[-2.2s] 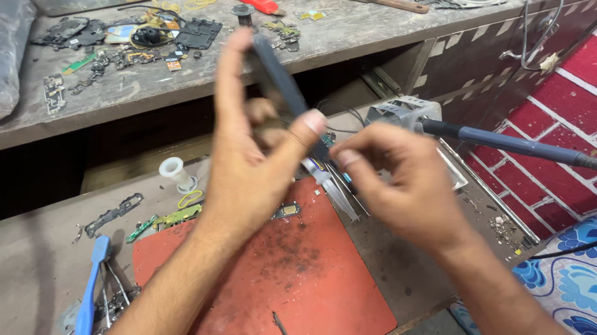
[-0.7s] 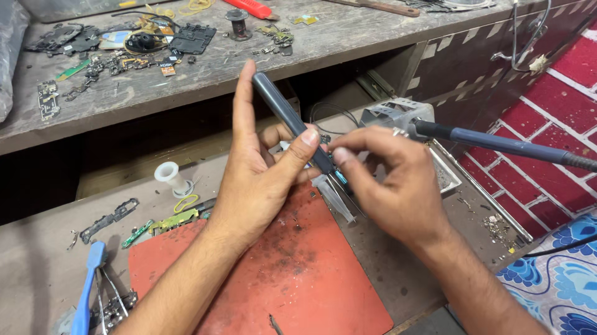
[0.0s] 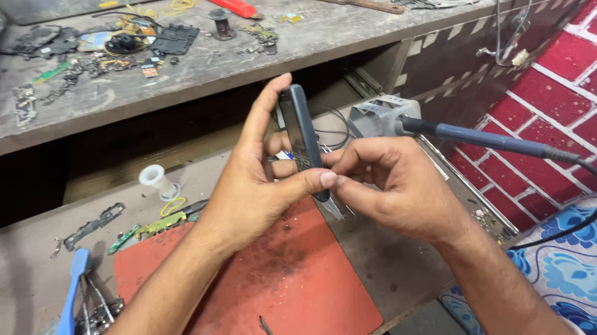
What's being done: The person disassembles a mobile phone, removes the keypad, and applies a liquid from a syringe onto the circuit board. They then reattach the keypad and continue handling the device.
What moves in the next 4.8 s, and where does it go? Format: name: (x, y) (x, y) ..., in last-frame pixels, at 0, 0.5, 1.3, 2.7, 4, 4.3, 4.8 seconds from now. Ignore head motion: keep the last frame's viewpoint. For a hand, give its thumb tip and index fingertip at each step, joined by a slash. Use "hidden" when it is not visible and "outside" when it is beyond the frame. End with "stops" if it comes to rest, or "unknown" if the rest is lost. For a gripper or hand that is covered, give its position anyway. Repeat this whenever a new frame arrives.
black mobile phone with blue circuit board: (304, 141) (299, 142) (270, 154) (275, 137) (272, 152) stops
dark gray phone back cover: (311, 140) (312, 138) (360, 116) (337, 178) stops
black inner phone frame: hidden hidden (272, 154) (275, 137) (269, 153) stops
metal tweezers: hidden hidden (351, 180) hidden (362, 190) (382, 193) (402, 126)
left hand: (328, 177)/(282, 75) (319, 167)/(272, 77) (268, 150)/(271, 95) (264, 122)/(275, 103) (278, 160)/(244, 105) (279, 161)/(248, 104) (285, 158)/(247, 101)
right hand: (330, 182)/(332, 186) (335, 182)/(350, 181) (397, 111)/(391, 86) (306, 185)/(306, 164) (373, 206)/(380, 197) (384, 204)/(399, 198) (402, 138)/(404, 128)

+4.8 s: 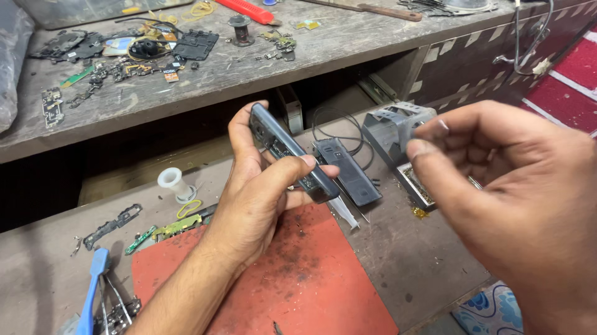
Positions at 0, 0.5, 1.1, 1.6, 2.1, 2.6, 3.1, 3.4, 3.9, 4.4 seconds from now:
black mobile phone with blue circuit board: (293, 154) (291, 153) (291, 145) (292, 146) (292, 147) (296, 148) (299, 148) (300, 147) (295, 158) (305, 155)
black inner phone frame: (290, 154) (289, 154) (291, 145) (292, 146) (292, 147) (296, 148) (299, 148) (300, 147) (293, 159) (305, 155)
metal tweezers: (424, 132) (432, 116) (448, 135) (424, 155) (417, 166) (416, 174) (440, 148) (439, 141) (411, 146) (438, 155)
left hand: (303, 162)/(264, 104) (305, 151)/(263, 110) (297, 148)/(256, 110) (299, 151)/(257, 113) (299, 151)/(256, 114) (305, 154)/(259, 114) (306, 156)/(260, 110) (307, 157)/(258, 104) (347, 174)/(266, 113) (334, 164)/(273, 107)
right hand: (423, 144)/(425, 134) (420, 129)/(430, 94) (408, 140)/(440, 129) (379, 151)/(401, 140) (372, 157)/(390, 149) (372, 159)/(388, 153) (393, 144)/(410, 135) (396, 141)/(412, 133) (380, 149)/(385, 140) (417, 143)/(420, 139)

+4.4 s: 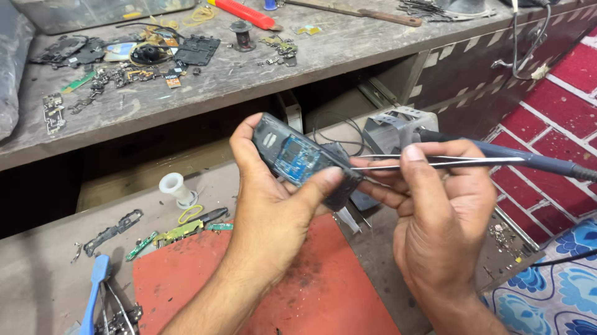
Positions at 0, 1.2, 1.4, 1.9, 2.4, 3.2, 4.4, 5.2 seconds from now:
black mobile phone with blue circuit board: (306, 161) (311, 174) (312, 172) (323, 173) (334, 178) (332, 180) (320, 166) (335, 168)
black inner phone frame: (306, 161) (311, 174) (312, 172) (323, 173) (334, 178) (332, 180) (318, 167) (337, 172)
metal tweezers: (437, 162) (391, 182) (392, 190) (421, 160) (417, 156) (403, 172) (458, 144) (397, 151)
left hand: (335, 170)/(274, 114) (324, 179)/(280, 131) (324, 180)/(281, 129) (332, 184)/(292, 129) (344, 192)/(307, 129) (344, 191)/(306, 130) (325, 166)/(293, 118) (321, 160)/(334, 158)
right hand: (416, 150)/(419, 145) (355, 171)/(367, 165) (354, 171)/(367, 162) (383, 162)/(395, 153) (377, 155)/(388, 143) (361, 162)/(375, 150) (486, 112)/(437, 137) (363, 162)/(364, 123)

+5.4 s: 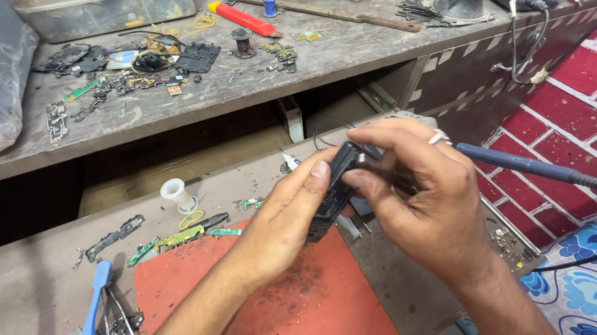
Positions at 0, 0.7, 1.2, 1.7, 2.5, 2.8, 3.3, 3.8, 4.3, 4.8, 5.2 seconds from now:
black mobile phone with blue circuit board: (338, 189) (320, 190) (325, 187) (329, 190) (333, 201) (331, 204) (315, 186) (319, 187) (319, 189) (330, 187) (318, 189)
black inner phone frame: (340, 191) (320, 190) (325, 187) (329, 190) (332, 201) (331, 204) (315, 186) (319, 187) (319, 189) (334, 187) (355, 178)
metal tweezers: (387, 174) (450, 137) (423, 173) (417, 172) (416, 151) (423, 152) (432, 208) (423, 225) (408, 184) (369, 208) (401, 204)
left hand: (324, 162)/(359, 152) (293, 148)/(326, 133) (277, 149)/(317, 122) (282, 159)/(322, 127) (288, 164)/(339, 141) (291, 160)/(344, 142) (259, 149)/(303, 118) (265, 155)/(305, 123) (260, 151)/(306, 121) (294, 165)/(319, 127) (280, 160)/(306, 124)
right hand: (353, 177)/(356, 139) (448, 121)/(403, 121) (379, 160)/(384, 136) (368, 160)/(377, 139) (399, 146)/(382, 137) (420, 144)/(399, 141) (387, 198)/(392, 180) (372, 202)/(382, 188) (408, 176)/(389, 177) (323, 231)/(349, 179) (351, 213)/(352, 186)

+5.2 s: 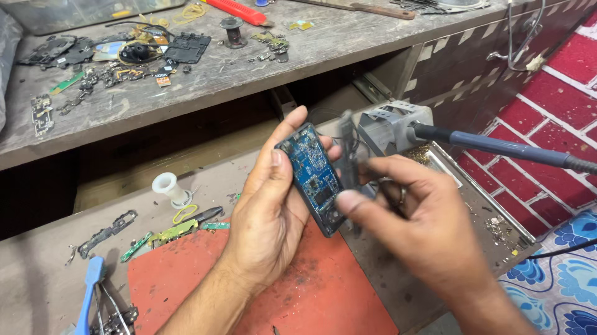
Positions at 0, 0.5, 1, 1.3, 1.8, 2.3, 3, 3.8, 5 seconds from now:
black mobile phone with blue circuit board: (312, 180) (291, 183) (285, 182) (236, 153) (214, 143) (256, 163) (328, 178) (305, 147) (298, 157)
black inner phone frame: (350, 167) (366, 174) (357, 176) (336, 176) (316, 151) (340, 170) (347, 157) stops
metal tweezers: (396, 194) (403, 186) (401, 184) (382, 175) (356, 137) (368, 147) (400, 146) (378, 172) (457, 128)
left hand: (273, 150)/(300, 113) (245, 141)/(283, 125) (244, 138)/(278, 122) (213, 119)/(225, 118) (199, 111)/(211, 106) (251, 152)/(258, 125) (311, 190)/(316, 171) (287, 156)/(284, 107) (285, 168)/(277, 115)
right hand: (346, 204)/(347, 176) (386, 177)/(366, 175) (380, 172)/(361, 171) (356, 187)/(341, 177) (340, 147)/(344, 144) (369, 157)/(376, 148) (370, 154)/(362, 152) (360, 179)/(355, 206) (465, 110)/(410, 119)

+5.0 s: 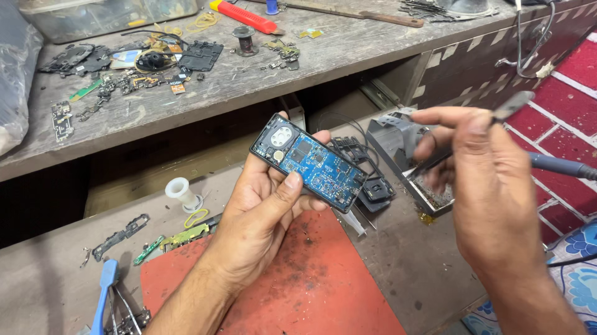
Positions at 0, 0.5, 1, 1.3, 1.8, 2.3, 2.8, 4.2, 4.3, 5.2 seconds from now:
black mobile phone with blue circuit board: (308, 163) (306, 163) (304, 163) (304, 166) (305, 167) (305, 169) (312, 180) (317, 184) (317, 183) (324, 190)
metal tweezers: (469, 135) (445, 159) (431, 198) (434, 216) (420, 257) (403, 279) (466, 178) (434, 141) (448, 142) (422, 147)
left hand: (296, 174)/(288, 121) (303, 180)/(287, 116) (303, 180)/(288, 121) (303, 184)/(297, 136) (306, 186)/(296, 140) (309, 194)/(300, 144) (313, 205)/(308, 145) (317, 209)/(314, 147) (318, 209)/(312, 146) (324, 214)/(323, 153)
right hand: (477, 118)/(420, 126) (410, 175)/(399, 163) (384, 207)/(379, 193) (382, 212)/(380, 196) (371, 224)/(383, 211) (364, 230)/(375, 226) (411, 174)/(416, 166) (415, 141)/(404, 144) (416, 151)/(411, 148) (407, 150)/(395, 156)

